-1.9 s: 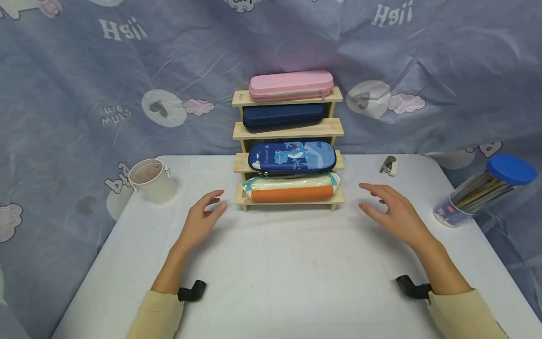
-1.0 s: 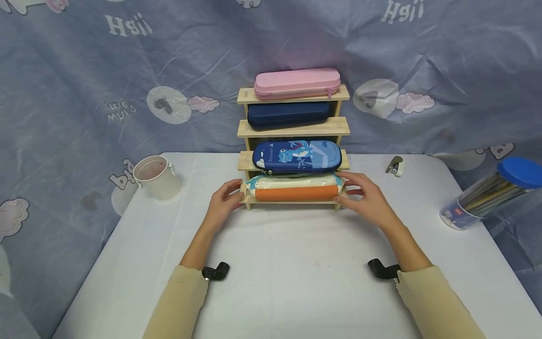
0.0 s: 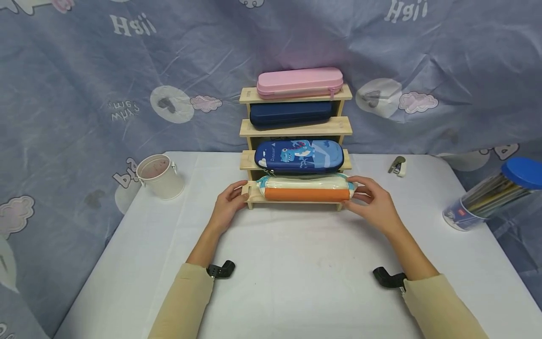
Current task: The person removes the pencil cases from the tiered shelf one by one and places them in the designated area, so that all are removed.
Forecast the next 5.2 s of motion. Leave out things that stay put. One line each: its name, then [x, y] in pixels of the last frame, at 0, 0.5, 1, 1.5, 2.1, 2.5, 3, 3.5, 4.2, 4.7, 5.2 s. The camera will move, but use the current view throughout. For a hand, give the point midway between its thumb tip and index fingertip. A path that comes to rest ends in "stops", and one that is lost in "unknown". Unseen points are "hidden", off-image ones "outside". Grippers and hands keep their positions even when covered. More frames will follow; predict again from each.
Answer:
orange and cream pencil case: [306, 188] [317, 192] [332, 193] [345, 194] [368, 198] [388, 199] [407, 199] [417, 196] [404, 192] [403, 193] [400, 194]
right hand: [352, 192] [365, 197] [382, 200] [394, 204] [421, 211] [443, 215] [464, 220] [472, 218] [455, 212] [451, 212] [446, 213]

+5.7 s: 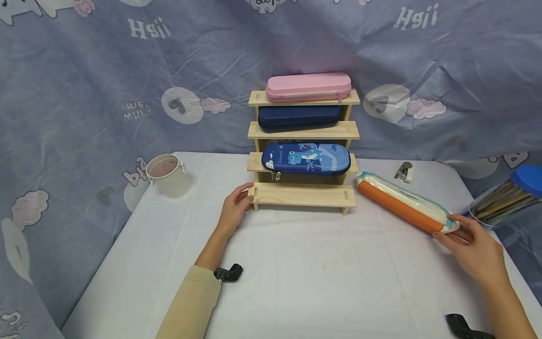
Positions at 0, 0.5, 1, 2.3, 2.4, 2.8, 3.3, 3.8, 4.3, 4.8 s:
right hand: [450, 224] [450, 225] [449, 223] [403, 188] [400, 186] [390, 181] [379, 176] [370, 171] [359, 167] [349, 164]

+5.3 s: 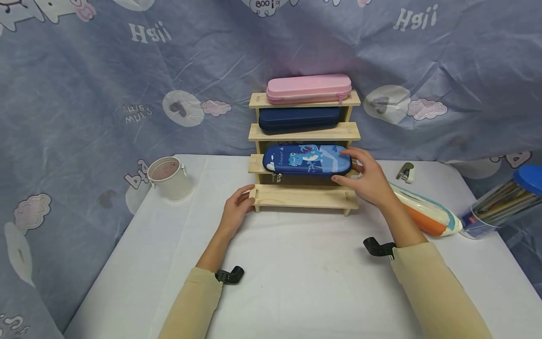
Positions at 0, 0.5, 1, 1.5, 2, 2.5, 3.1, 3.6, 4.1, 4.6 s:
blue dinosaur pencil case: [307, 160] [307, 161] [307, 163] [311, 167] [319, 170] [332, 176] [349, 186] [359, 190] [369, 198] [379, 205]
right hand: [343, 165] [340, 169] [342, 172] [347, 176] [357, 180] [371, 186] [389, 199] [401, 205] [411, 215] [422, 223]

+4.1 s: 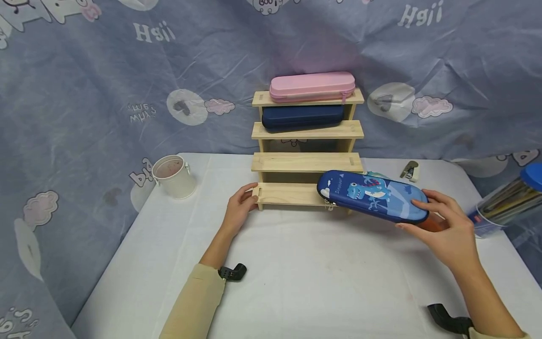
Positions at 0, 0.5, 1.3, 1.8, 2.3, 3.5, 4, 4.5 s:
blue dinosaur pencil case: [373, 197] [383, 204] [397, 218] [410, 224] [418, 230] [417, 242] [414, 242] [413, 242]
right hand: [415, 213] [426, 222] [442, 236] [458, 243] [467, 249] [462, 260] stops

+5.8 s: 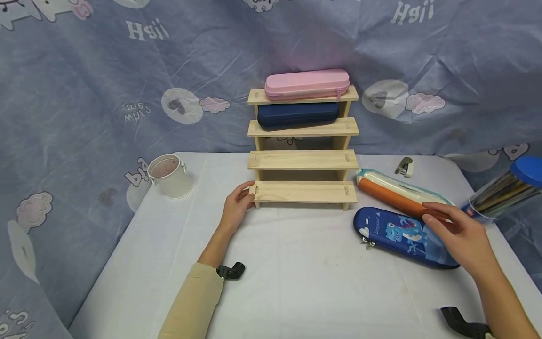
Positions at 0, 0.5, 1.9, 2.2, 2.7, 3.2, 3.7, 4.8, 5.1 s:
right hand: [431, 212] [413, 201] [384, 177] [377, 172] [369, 166] [365, 162] [361, 157] [355, 158] [354, 159]

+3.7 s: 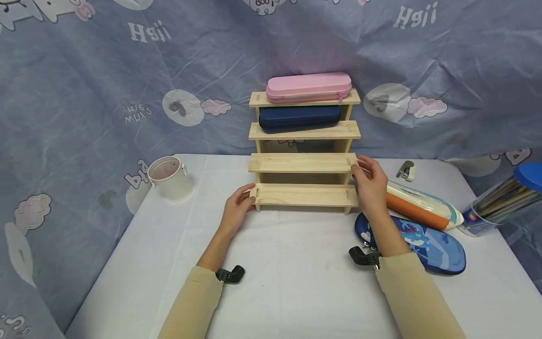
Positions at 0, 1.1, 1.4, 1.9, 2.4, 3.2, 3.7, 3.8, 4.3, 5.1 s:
left hand: [260, 191] [261, 190] [260, 191] [259, 189] [249, 176] [252, 138] [262, 123] [263, 122] [274, 113] [278, 125]

